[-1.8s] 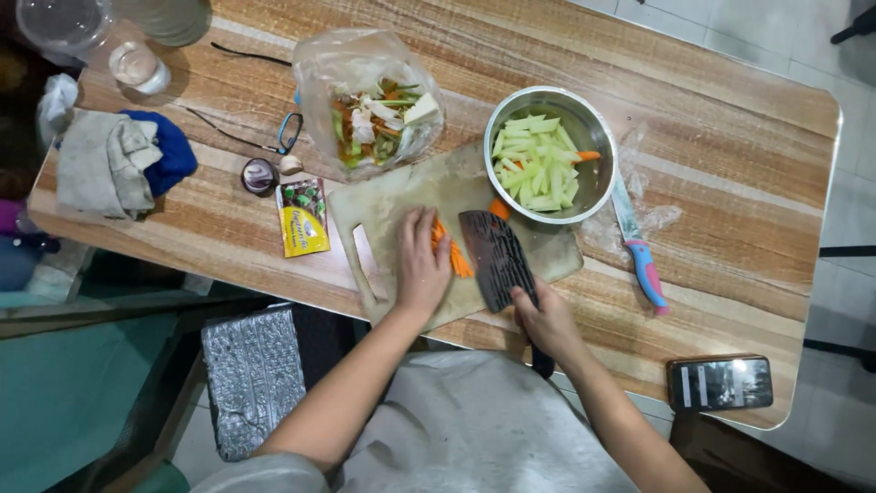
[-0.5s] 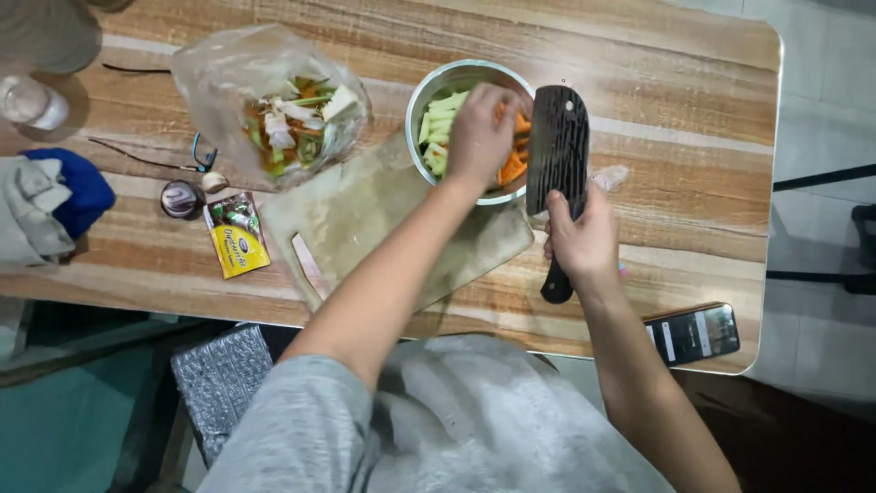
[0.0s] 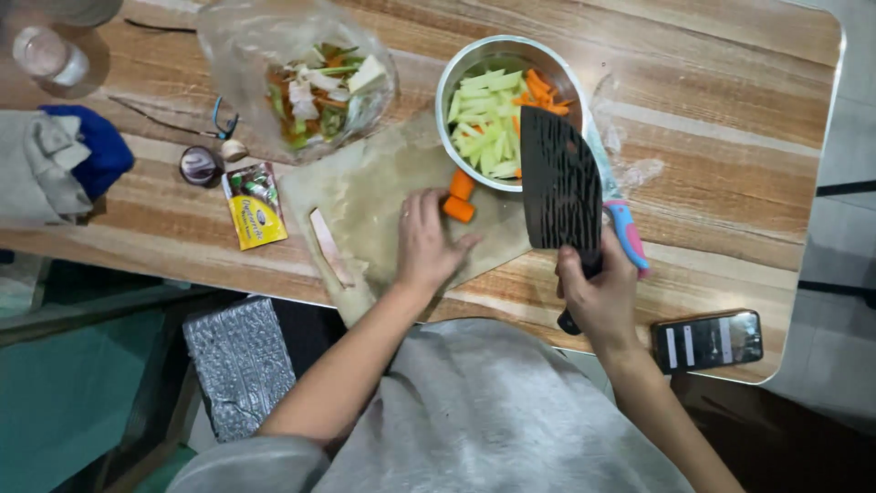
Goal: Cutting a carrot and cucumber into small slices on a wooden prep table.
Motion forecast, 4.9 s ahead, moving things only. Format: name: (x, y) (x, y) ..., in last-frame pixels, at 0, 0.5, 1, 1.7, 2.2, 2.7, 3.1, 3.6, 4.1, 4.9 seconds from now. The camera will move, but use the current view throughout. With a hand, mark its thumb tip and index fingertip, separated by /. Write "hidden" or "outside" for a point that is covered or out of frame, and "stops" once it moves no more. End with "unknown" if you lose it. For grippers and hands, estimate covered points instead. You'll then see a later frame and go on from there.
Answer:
black cleaver: (563, 194) (457, 230) (422, 248) (410, 259) (417, 255) (411, 259) (419, 253) (415, 264) (415, 256) (414, 264)
carrot chunk: (458, 210) (396, 229) (389, 252) stops
left hand: (479, 241)/(448, 191) (391, 253)/(407, 234) (390, 264)/(391, 258) stops
right hand: (564, 245)/(567, 253) (481, 268)/(485, 252) (455, 288)/(465, 281) (448, 297)/(458, 293) (448, 289)/(458, 282) (446, 295)/(454, 283) (449, 288)/(462, 282) (451, 302)/(462, 292) (445, 281)/(456, 281) (447, 300)/(457, 289)

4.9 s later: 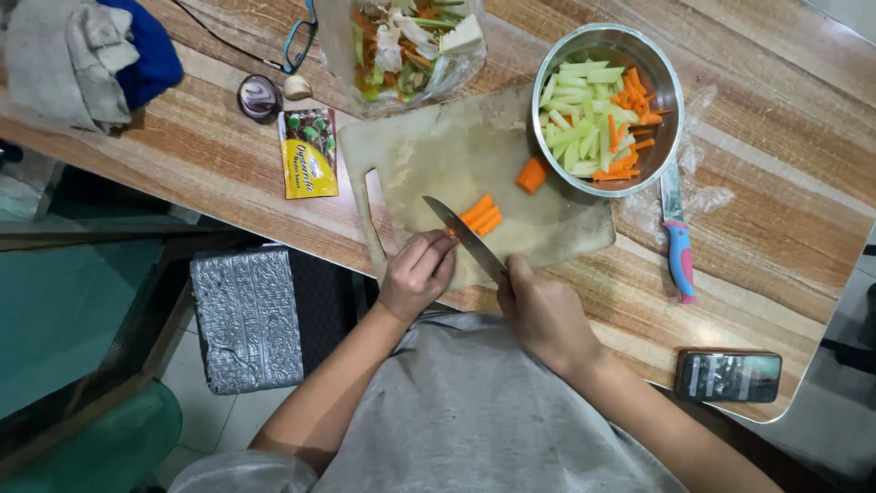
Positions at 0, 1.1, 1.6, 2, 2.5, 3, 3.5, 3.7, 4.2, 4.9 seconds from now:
black cleaver: (474, 245) (477, 234) (483, 221) (475, 237) (510, 208) (520, 220) (493, 231) (493, 231) (482, 227) (473, 212)
carrot chunk: (456, 230) (460, 225) (458, 225) (466, 222) (469, 215) (472, 203) (454, 218) (461, 221) (463, 217) (457, 224)
left hand: (451, 241)/(454, 238) (451, 231)/(454, 222) (455, 233)/(456, 223) (458, 233)/(456, 229) (459, 226)/(460, 218) (458, 204)/(472, 191) (456, 232)/(448, 206) (461, 245)/(457, 206) (460, 234)/(461, 224) (461, 236)/(459, 229)
right hand: (503, 288)/(515, 278) (504, 274)/(515, 268) (507, 257)/(517, 251) (507, 274)/(514, 269) (529, 250)/(543, 249) (539, 257)/(547, 263) (513, 264)/(526, 264) (514, 265)/(528, 267) (510, 265)/(522, 268) (497, 252)/(510, 246)

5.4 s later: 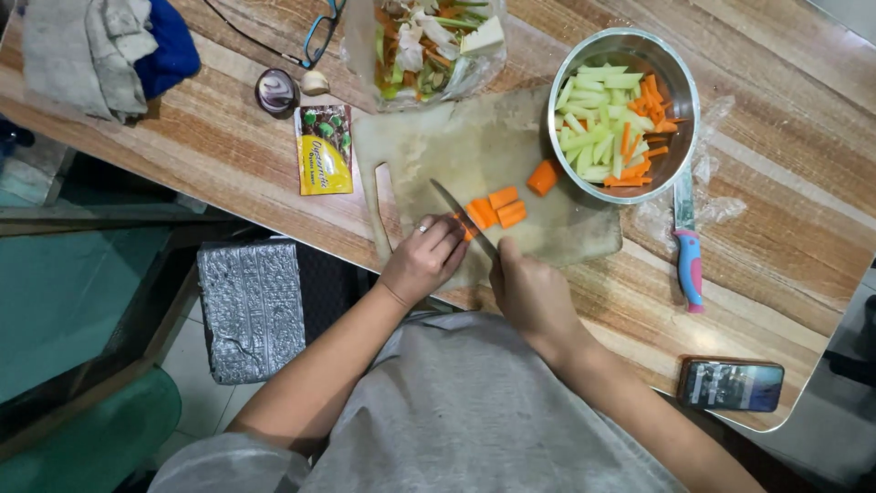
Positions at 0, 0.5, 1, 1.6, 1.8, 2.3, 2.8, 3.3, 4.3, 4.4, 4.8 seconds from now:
black cleaver: (471, 226) (475, 233) (470, 225) (562, 224) (578, 229) (499, 249) (497, 226) (474, 223) (498, 208) (530, 201) (587, 202)
carrot chunk: (471, 223) (465, 225) (464, 223) (506, 203) (517, 192) (490, 196) (472, 222) (472, 224) (476, 220) (488, 212) (533, 204)
left hand: (470, 237)/(465, 233) (460, 233)/(458, 232) (462, 233)/(459, 229) (490, 177)/(493, 161) (501, 194)/(501, 175) (435, 185)/(433, 177) (454, 231)/(460, 227) (463, 229)/(463, 228) (462, 231)/(463, 229) (471, 235)/(473, 230) (524, 214)/(522, 191)
right hand: (499, 266)/(507, 262) (503, 275)/(513, 267) (494, 259)/(506, 258) (576, 261)/(591, 274) (588, 269)/(598, 283) (524, 279)/(530, 279) (523, 260)/(528, 255) (502, 264)/(510, 252) (515, 240)/(527, 238) (544, 238)/(557, 243) (600, 242)/(614, 252)

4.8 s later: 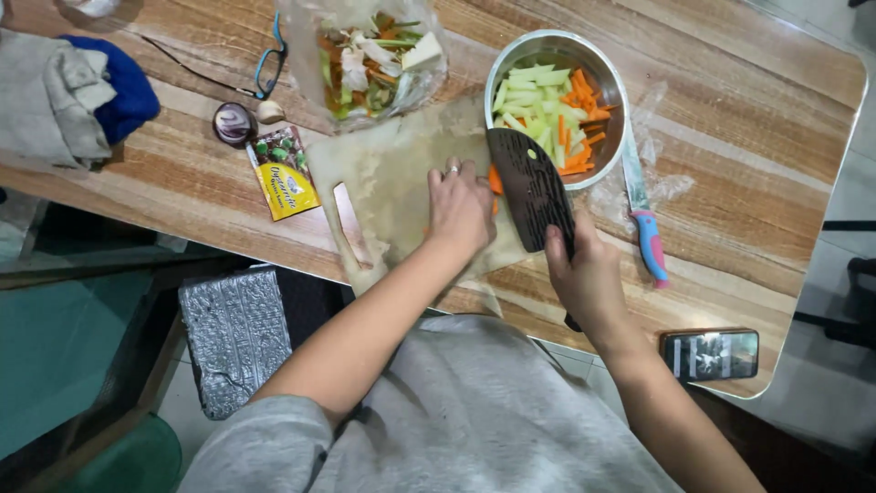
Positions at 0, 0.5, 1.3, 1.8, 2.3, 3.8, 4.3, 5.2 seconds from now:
black cleaver: (534, 196) (445, 245) (451, 229) (451, 220) (448, 230) (462, 212) (481, 244) (503, 240)
carrot chunk: (490, 205) (404, 223) (442, 231) (440, 234) (442, 233) (447, 225) (460, 208) (452, 204)
left hand: (483, 216)/(478, 194) (396, 233)/(397, 228) (420, 235)/(436, 230) (423, 233)/(431, 236) (425, 234)/(431, 235) (419, 235)/(424, 227) (455, 177)/(441, 159) (454, 209)/(459, 186)
right hand: (551, 232)/(565, 240) (469, 271)/(479, 265) (481, 261)/(494, 262) (474, 247)/(492, 243) (480, 259)/(493, 254) (485, 240)/(500, 243) (513, 276)/(525, 269) (516, 260)/(520, 278)

